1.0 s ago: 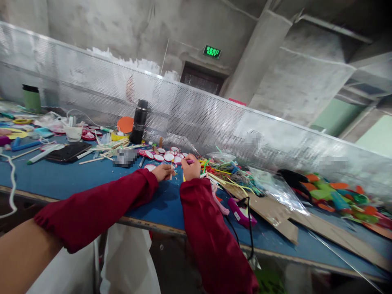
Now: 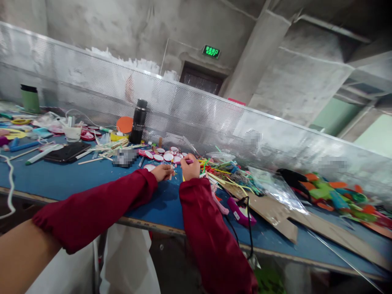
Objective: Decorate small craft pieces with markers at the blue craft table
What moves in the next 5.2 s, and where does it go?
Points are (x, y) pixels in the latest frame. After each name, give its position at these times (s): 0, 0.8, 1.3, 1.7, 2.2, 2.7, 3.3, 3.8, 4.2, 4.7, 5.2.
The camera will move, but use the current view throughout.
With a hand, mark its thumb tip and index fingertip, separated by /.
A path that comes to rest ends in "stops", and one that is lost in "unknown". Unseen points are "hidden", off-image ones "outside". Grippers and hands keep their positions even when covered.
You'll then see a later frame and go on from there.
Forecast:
right hand: (183, 159)/(182, 163) (181, 159)/(182, 163) (185, 157)/(185, 162) (186, 155)/(185, 156) (181, 158)/(182, 160) (174, 162)/(178, 162) (177, 159)/(184, 161) (181, 156)/(182, 157) (188, 155)/(185, 155) (184, 155)/(185, 160) (185, 155)/(186, 159)

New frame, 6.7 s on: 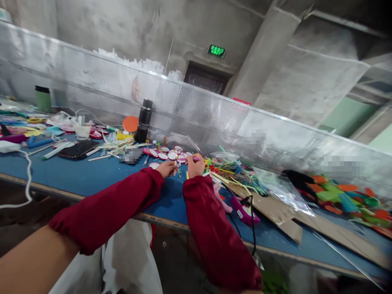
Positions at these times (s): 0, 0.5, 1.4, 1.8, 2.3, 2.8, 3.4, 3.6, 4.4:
purple marker: (195, 158) (195, 158) (195, 158) (195, 158) (195, 159) (195, 158) (210, 159) (211, 158) (187, 167)
right hand: (189, 156)/(189, 160) (189, 156)/(189, 160) (188, 156)/(189, 160) (188, 156)/(189, 160) (189, 156)/(190, 160) (190, 156)/(190, 160) (208, 151)/(204, 148) (214, 157)/(207, 152) (187, 171)/(187, 169)

